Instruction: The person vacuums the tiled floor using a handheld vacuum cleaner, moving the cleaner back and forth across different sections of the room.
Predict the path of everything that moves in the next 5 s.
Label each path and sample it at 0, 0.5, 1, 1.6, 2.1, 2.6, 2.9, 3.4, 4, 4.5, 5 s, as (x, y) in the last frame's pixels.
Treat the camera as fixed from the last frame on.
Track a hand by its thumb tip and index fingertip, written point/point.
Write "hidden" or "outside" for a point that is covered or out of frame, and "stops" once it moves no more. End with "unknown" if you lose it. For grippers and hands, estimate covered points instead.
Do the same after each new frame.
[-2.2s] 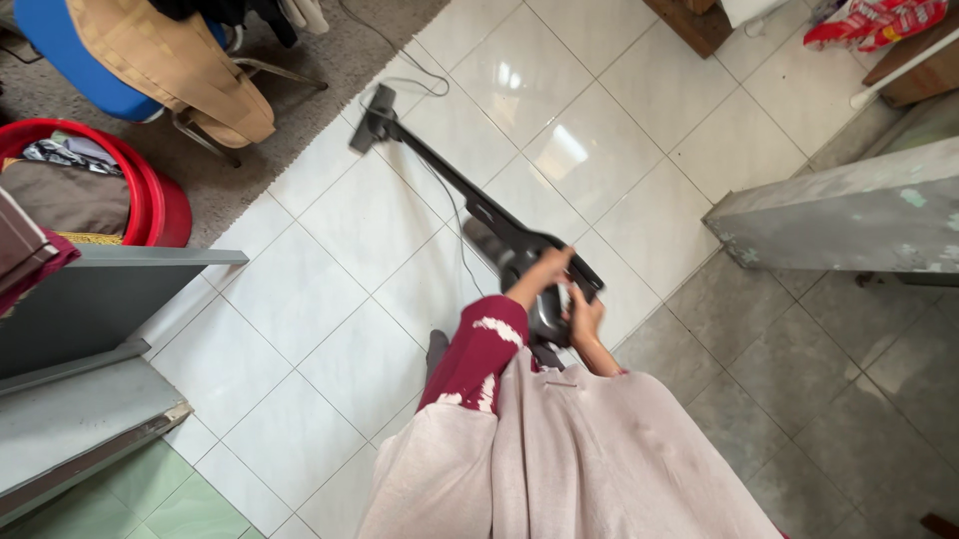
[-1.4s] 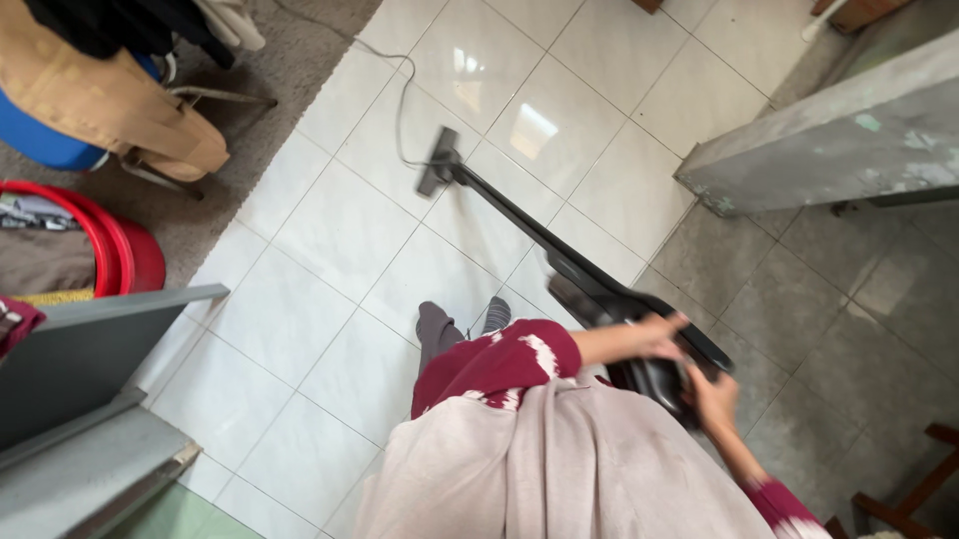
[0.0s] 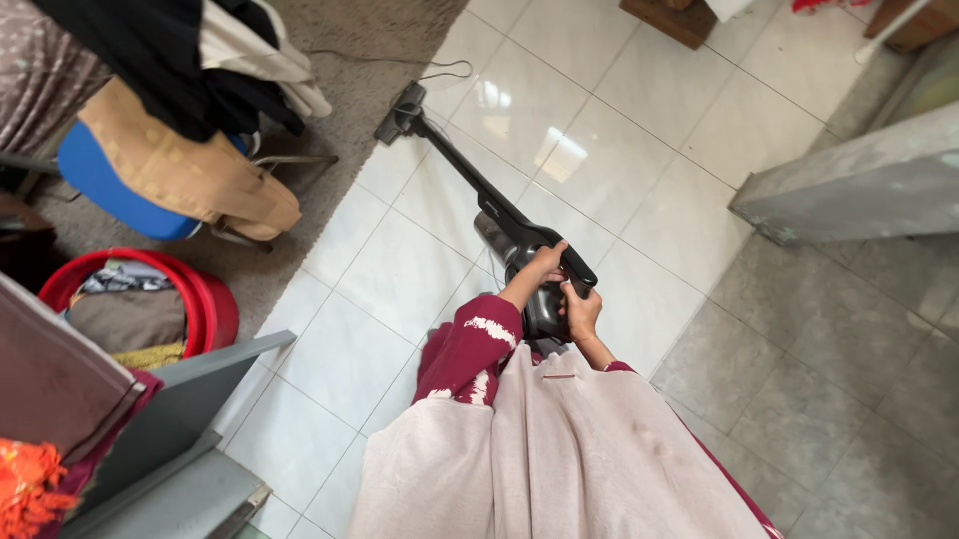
black stick vacuum cleaner: (503, 217) (567, 285) (721, 434) outside outside (708, 460) (640, 391) (648, 366) (564, 420) (547, 348) (629, 312)
left hand: (570, 235)/(570, 253) (660, 321)/(654, 337) (773, 512)/(761, 516) outside outside (743, 525)/(724, 537) (716, 408)/(724, 450) (656, 343)/(690, 344) (557, 376)/(585, 364) (638, 322)/(648, 328) (690, 325)/(699, 337)
right hand: (563, 280)/(566, 285) (652, 369)/(654, 372) outside outside outside outside (763, 505)/(767, 521) (785, 465)/(771, 423) (701, 470)/(694, 454) (706, 425)/(702, 420) (716, 434)/(713, 435)

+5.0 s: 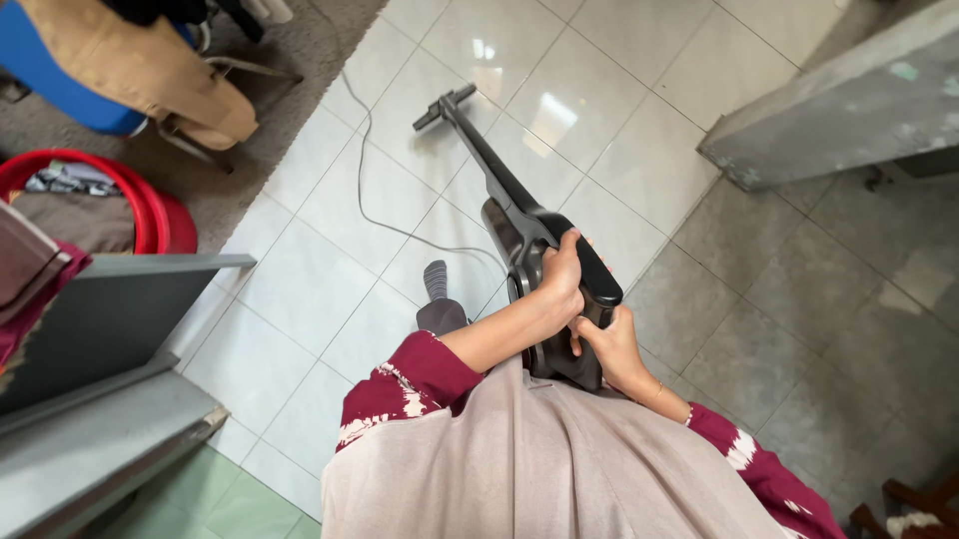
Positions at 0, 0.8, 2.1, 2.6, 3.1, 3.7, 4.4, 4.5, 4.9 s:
black stick vacuum cleaner: (512, 210) (507, 243) (481, 198) (483, 173) (465, 46) (476, 46) (500, 158) (498, 137) (506, 42)
left hand: (575, 230)/(586, 245) (552, 264)/(569, 278) (479, 222)/(496, 237) (488, 198)/(505, 206) (466, 68)/(485, 80) (481, 67)/(500, 88) (523, 185)/(530, 209) (516, 163)/(523, 187) (522, 57)/(528, 87)
right hand: (576, 322)/(574, 324) (555, 343)/(561, 346) (493, 289)/(500, 282) (518, 260)/(522, 246) (480, 121)/(486, 119) (474, 115)/(488, 119) (502, 238)/(514, 236) (494, 214)/(504, 216) (490, 101)/(499, 106)

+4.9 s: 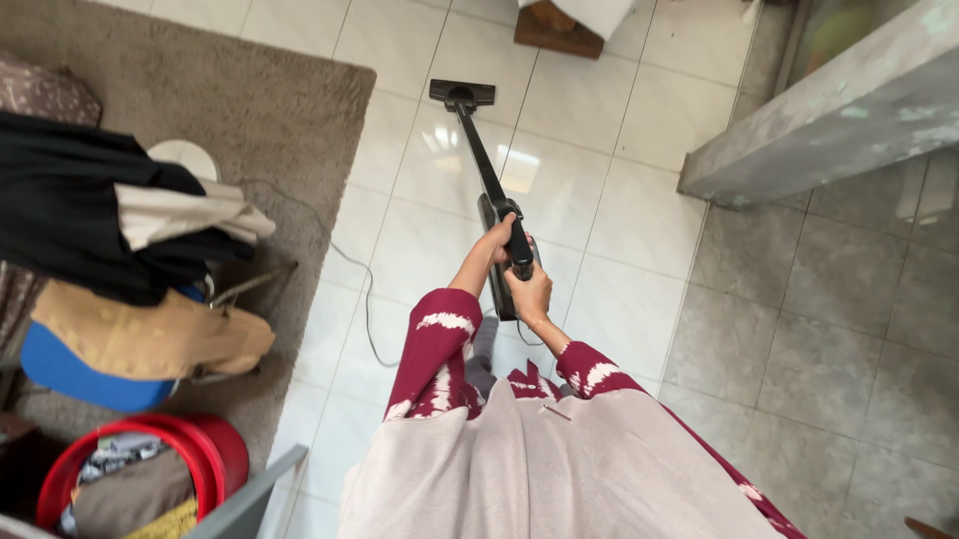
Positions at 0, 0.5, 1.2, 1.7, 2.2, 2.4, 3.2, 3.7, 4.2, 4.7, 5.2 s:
black stick vacuum cleaner: (498, 207) (517, 211) (672, 420) (647, 362) (633, 255) (640, 254) (777, 468) (745, 393) (735, 373) (759, 433) (733, 380)
left hand: (514, 207)/(530, 228) (542, 217)/(557, 240) (733, 458)/(737, 483) (695, 387)/(700, 414) (662, 264)/(675, 292) (669, 262)/(686, 291) (875, 533)/outside (805, 436)/(798, 467) (785, 413)/(778, 445) (824, 497)/(808, 515) (754, 409)/(758, 425)
right hand: (509, 270)/(517, 267) (537, 277)/(547, 274) outside (693, 459)/(703, 456) (659, 327)/(668, 323) (668, 328)/(678, 323) outside (794, 507)/(803, 509) (769, 478)/(777, 480) outside (759, 489)/(765, 489)

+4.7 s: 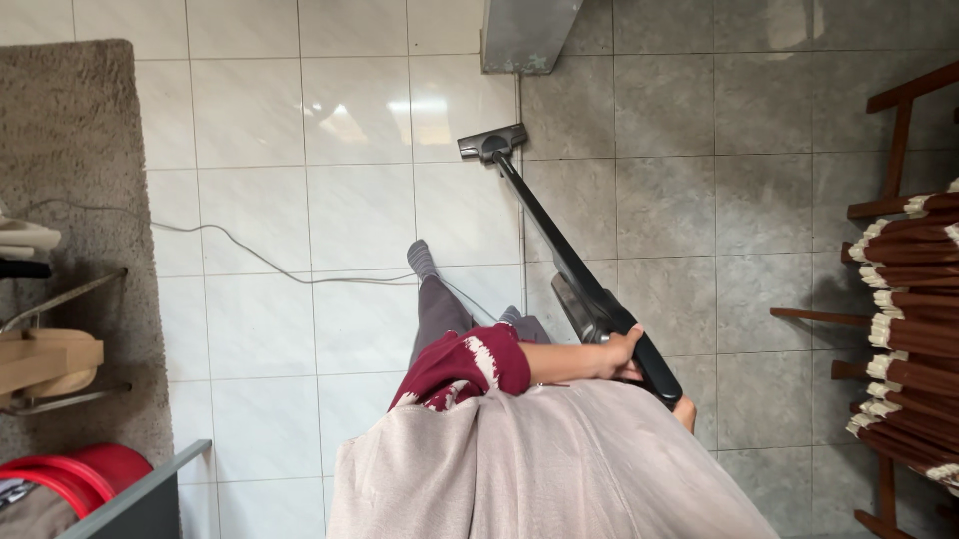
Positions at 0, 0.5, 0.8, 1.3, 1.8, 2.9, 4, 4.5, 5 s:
black stick vacuum cleaner: (583, 286) (544, 245) (532, 240) (495, 251) (481, 192) (428, 113) outside (408, 62) (388, 87)
left hand: (643, 321)/(641, 342) (571, 266)/(581, 280) (555, 266)/(565, 279) (507, 279)/(521, 286) (495, 218)/(509, 227) (459, 141)/(462, 159) (455, 12)/(463, 43) (446, 115)/(450, 142) (413, 157)/(412, 183)
right hand: (642, 384)/(651, 383) (581, 334)/(588, 332) (564, 333)/(570, 331) (530, 344)/(532, 330) (506, 280)/(513, 269) (429, 194)/(436, 201) (420, 64)/(424, 77) (395, 151)/(401, 164) (349, 189)/(354, 200)

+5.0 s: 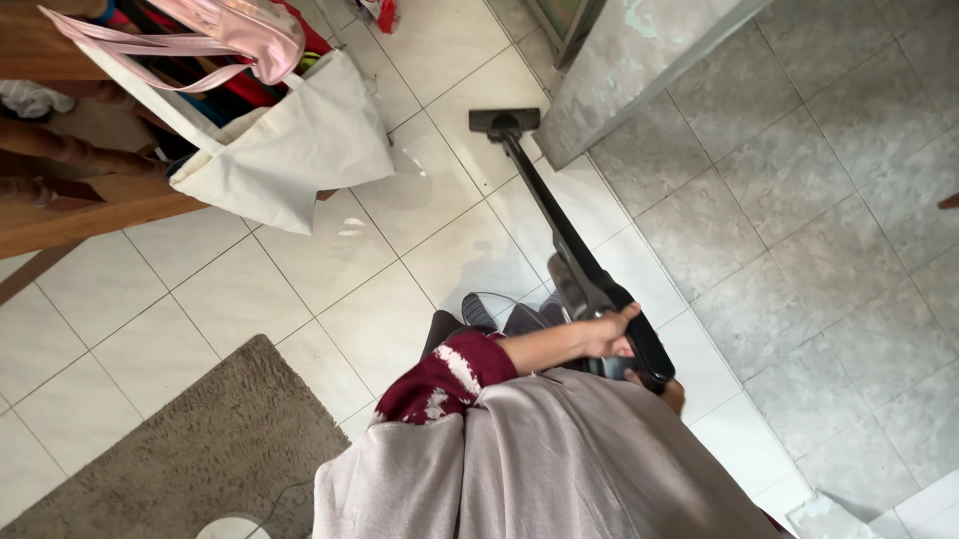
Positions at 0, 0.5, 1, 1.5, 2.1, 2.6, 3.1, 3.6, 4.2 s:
black stick vacuum cleaner: (577, 262) (556, 239) (570, 273) (542, 203) (526, 123) (519, 137) (500, 90) (516, 129) (511, 106)
left hand: (636, 305)/(651, 328) (601, 270)/(596, 296) (622, 311)/(598, 321) (570, 225)/(574, 241) (539, 141)/(551, 157) (531, 168)/(551, 175) (502, 102)/(523, 114) (517, 153)/(541, 160) (509, 137)/(538, 138)
right hand: (626, 376)/(633, 382) (565, 327)/(568, 331) (592, 367)/(595, 369) (557, 290)/(556, 295) (538, 205)/(543, 211) (562, 235)/(566, 231) (529, 167)/(532, 163) (560, 210)/(563, 206) (564, 179)/(568, 171)

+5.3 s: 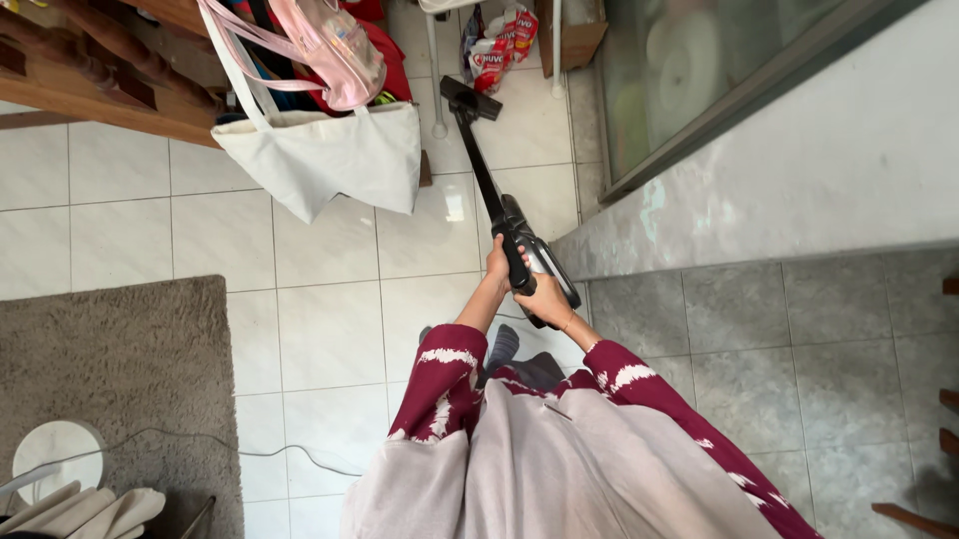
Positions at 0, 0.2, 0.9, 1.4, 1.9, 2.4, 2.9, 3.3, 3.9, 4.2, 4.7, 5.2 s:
black stick vacuum cleaner: (503, 217) (503, 213) (521, 290) (502, 299) (486, 352) (477, 345) (483, 410) (463, 471) (453, 390) (454, 365) (497, 348) (491, 357)
left hand: (498, 228)/(518, 238) (498, 224)/(518, 234) (513, 313)/(544, 331) (496, 318)/(526, 332) (480, 373)/(510, 389) (468, 350)/(497, 366) (476, 431)/(502, 434) (478, 502)/(503, 497) (452, 392)/(486, 395) (461, 371)/(495, 373) (516, 347)/(550, 352) (504, 363)/(533, 368)
right hand: (515, 295)/(523, 289) (516, 289)/(524, 281) (547, 387)/(552, 373) (525, 399)/(534, 389) (510, 469)/(515, 452) (489, 450)/(500, 438) (515, 538)/(517, 519) outside (504, 481)/(504, 465) (511, 449)/(511, 433) (555, 422)/(565, 410) (541, 440)/(550, 428)

